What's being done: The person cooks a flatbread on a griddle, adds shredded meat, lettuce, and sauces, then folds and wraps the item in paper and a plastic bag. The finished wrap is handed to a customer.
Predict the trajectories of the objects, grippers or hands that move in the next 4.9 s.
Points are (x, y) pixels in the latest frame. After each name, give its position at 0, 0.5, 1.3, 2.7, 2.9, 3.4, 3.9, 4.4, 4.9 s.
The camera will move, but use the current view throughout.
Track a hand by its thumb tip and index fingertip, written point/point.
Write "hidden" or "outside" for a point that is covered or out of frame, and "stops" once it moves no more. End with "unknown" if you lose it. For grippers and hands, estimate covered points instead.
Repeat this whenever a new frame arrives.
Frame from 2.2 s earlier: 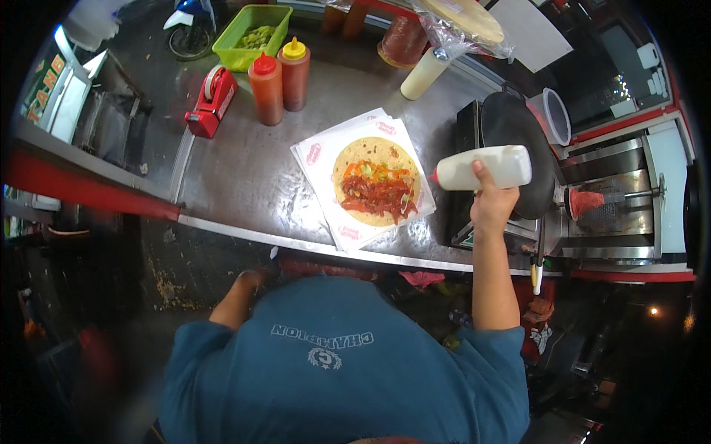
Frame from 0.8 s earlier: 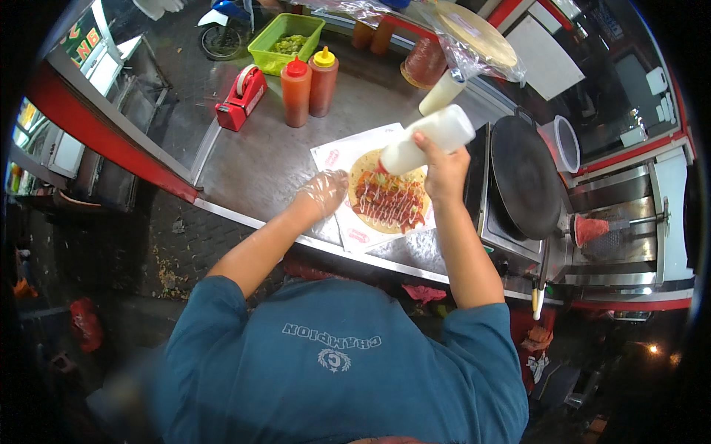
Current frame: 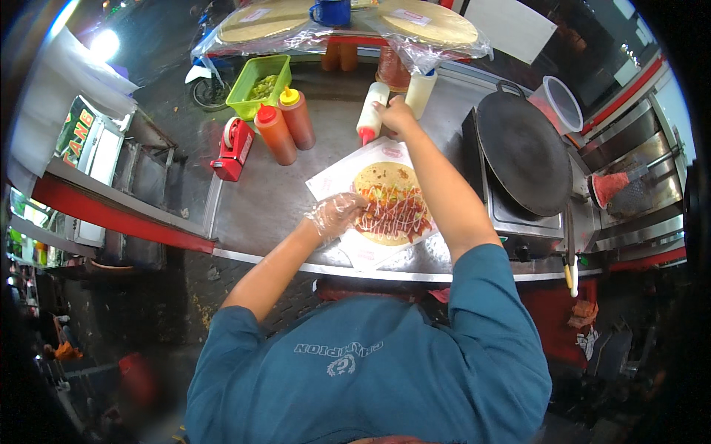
white sauce bottle with red cap: (372, 112) (360, 98) stops
filled flatbread wrap: (390, 203) (392, 202) (396, 189) (389, 227) (380, 223) (377, 214) (374, 205) (371, 197) (366, 222)
printed white wrapping sheet: (339, 181) (339, 181) (339, 181) (359, 250) (363, 242) (381, 207) (381, 207) (373, 197) (366, 222)
left hand: (356, 213)/(364, 204) (360, 229)/(364, 219) (363, 194)/(365, 190) (365, 242)/(378, 229) (358, 243)/(372, 229) (388, 195)/(374, 198) (377, 207)/(376, 190) (323, 197)/(325, 199) (344, 231)/(341, 215)
right hand: (373, 106)/(391, 107) (380, 150)/(389, 136) (385, 146)/(388, 141) (370, 261)/(368, 257) (375, 254)/(375, 249) (392, 205)/(397, 203) (391, 208)/(391, 197) (384, 209)/(382, 200) (384, 226)/(378, 211)

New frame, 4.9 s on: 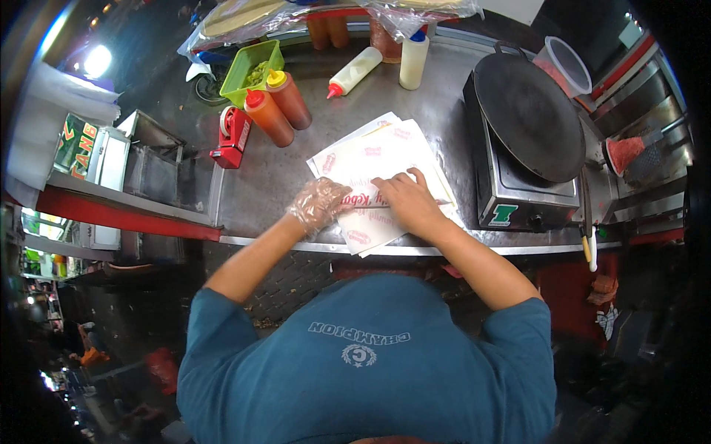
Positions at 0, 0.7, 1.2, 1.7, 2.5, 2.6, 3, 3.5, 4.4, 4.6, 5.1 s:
filled flatbread wrap: (370, 196) (369, 175) (372, 163) (371, 168) (380, 158) (378, 172) (376, 142) (372, 170) (371, 170) (372, 168) (365, 168)
printed white wrapping sheet: (370, 196) (373, 176) (379, 163) (377, 169) (382, 160) (379, 179) (377, 142) (375, 170) (372, 170) (373, 169) (365, 168)
left hand: (349, 208)/(346, 191) (361, 187)/(361, 168) (365, 194)/(369, 170) (363, 203)/(373, 174) (369, 209)/(349, 171) (382, 200)/(367, 156) (376, 120)/(363, 115) (369, 215)/(368, 211) (364, 202)/(366, 198) (363, 203)/(360, 201) (315, 213)/(330, 204)
right hand: (389, 200)/(382, 185) (381, 183)/(378, 172) (247, 151)/(248, 141) (235, 169)/(243, 171) (360, 186)/(367, 166) (360, 201)/(365, 168) (380, 119)/(387, 110) (393, 187)/(400, 171) (294, 197)/(297, 190) (377, 195)/(380, 188) (336, 199)/(335, 184)

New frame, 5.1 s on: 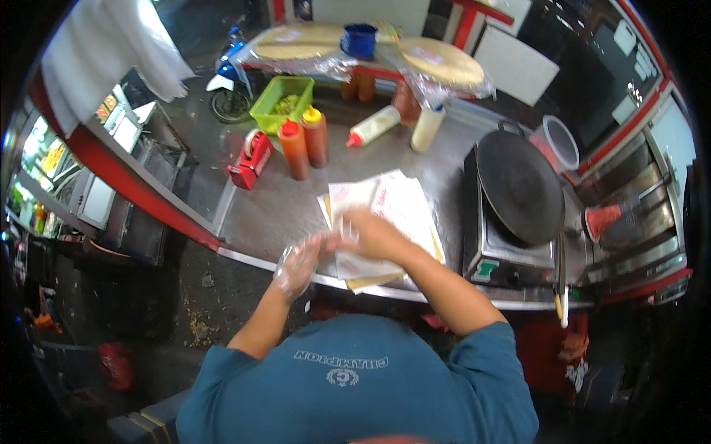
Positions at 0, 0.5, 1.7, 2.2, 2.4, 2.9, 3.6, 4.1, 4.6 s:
filled flatbread wrap: (380, 200) (380, 200) (380, 200) (380, 200) (380, 200) (380, 200) (380, 200) (380, 211) (418, 224)
printed white wrapping sheet: (380, 200) (380, 200) (380, 200) (380, 200) (380, 200) (380, 200) (380, 200) (380, 211) (418, 224)
clear plastic bag: hidden hidden (117, 205) (317, 287) (348, 286) (363, 236) (318, 258) (326, 168) (424, 190)
left hand: (320, 247)/(332, 241) (158, 292)/(171, 268) (229, 242)/(220, 224) (326, 310)/(319, 268) (297, 292)/(298, 277) (269, 217)/(306, 201) (321, 280)/(319, 269) (312, 173)/(299, 157) (372, 210)/(385, 170)
right hand: (341, 238)/(342, 224) (324, 3)/(315, 7) (223, 246)/(227, 188) (342, 293)/(346, 276) (373, 272)/(392, 258) (405, 227)/(410, 192) (342, 277)/(347, 262) (370, 225)/(387, 194) (406, 262)/(446, 205)

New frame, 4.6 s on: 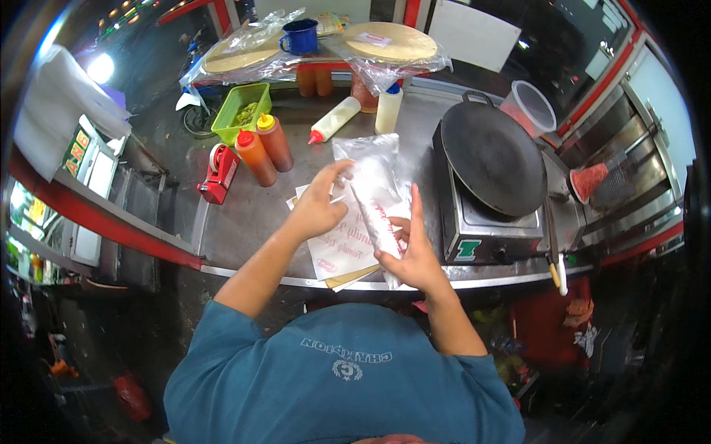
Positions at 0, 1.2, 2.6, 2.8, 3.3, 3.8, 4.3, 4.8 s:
filled flatbread wrap: (380, 216) (352, 189) (170, 155) (188, 113) (202, 86) (201, 64) (201, 64) hidden
printed white wrapping sheet: (380, 216) (341, 205) (118, 163) (140, 112) (154, 83) (157, 62) hidden hidden
clear plastic bag: (372, 183) (353, 176) (177, 154) (193, 113) (204, 86) (201, 64) (201, 64) hidden
left hand: (340, 206)/(347, 164) (316, 175)/(307, 153) (157, 184)/(164, 178) (173, 137)/(175, 134) (188, 104)/(192, 102) (192, 215)/(191, 214) (208, 290)/(211, 287) (298, 281)/(305, 261)
right hand: (381, 255)/(414, 190) (359, 171)/(361, 182) (138, 131)/(131, 124) (163, 83)/(159, 79) (173, 55)/(174, 51) (126, 156)/(126, 154) (143, 293)/(150, 281) (193, 326)/(193, 309)

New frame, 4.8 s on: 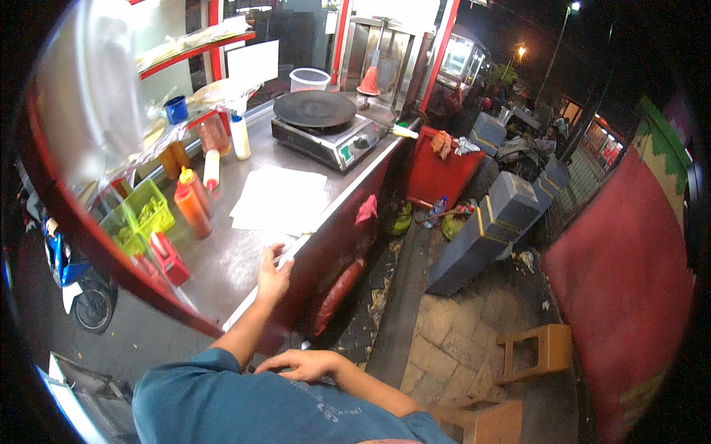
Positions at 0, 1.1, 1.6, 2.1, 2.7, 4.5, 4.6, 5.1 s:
stack of wrapping papers: (280, 202) (276, 225) (240, 193) (139, 143) stops
blue mug: (177, 110) (177, 110) (177, 110) (177, 110) (183, 104) (154, 122) stops
orange sauce bottle with red cap: (192, 210) (192, 210) (192, 210) (192, 210) (192, 210) (239, 155) stops
red sauce bottle with yellow cap: (197, 192) (197, 192) (197, 192) (197, 192) (197, 192) (224, 143) (224, 143) hidden
left hand: (291, 260)/(282, 246) (295, 251)/(279, 257) (265, 271)/(262, 278) (247, 275)/(247, 287) (259, 277)/(257, 287) (258, 185)/(228, 182) (261, 190)/(233, 185) (354, 232)/(329, 220)
right hand: (274, 381)/(257, 372) (262, 202)/(264, 189) (235, 164)/(221, 158) (165, 79)/(168, 78) (177, 111)/(183, 101) (353, 256)/(345, 267) (356, 255)/(348, 266) (370, 238)/(370, 251)

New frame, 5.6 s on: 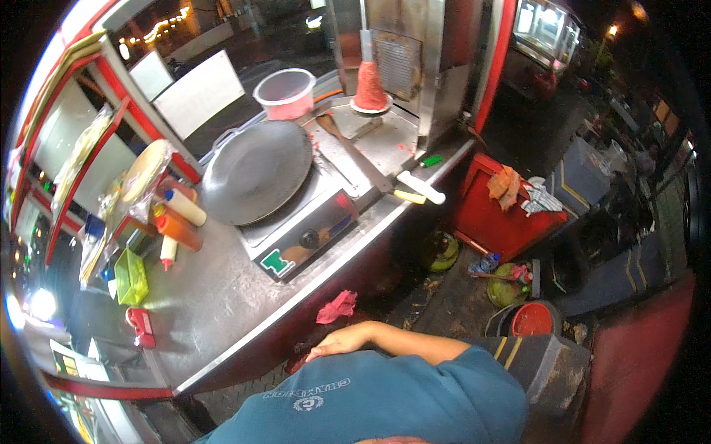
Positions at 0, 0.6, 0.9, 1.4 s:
pink cloth: (337, 306) (336, 307) (345, 297) (367, 336)
cart drawer: (333, 297) (333, 297) (343, 294) (360, 299)
left hand: (311, 365)/(310, 359) (310, 357)/(312, 356) (314, 379)/(314, 377) (321, 420)/(320, 420)
right hand: (314, 353)/(311, 361) (338, 320)/(335, 307) (335, 307)/(341, 303) (374, 334)/(374, 328)

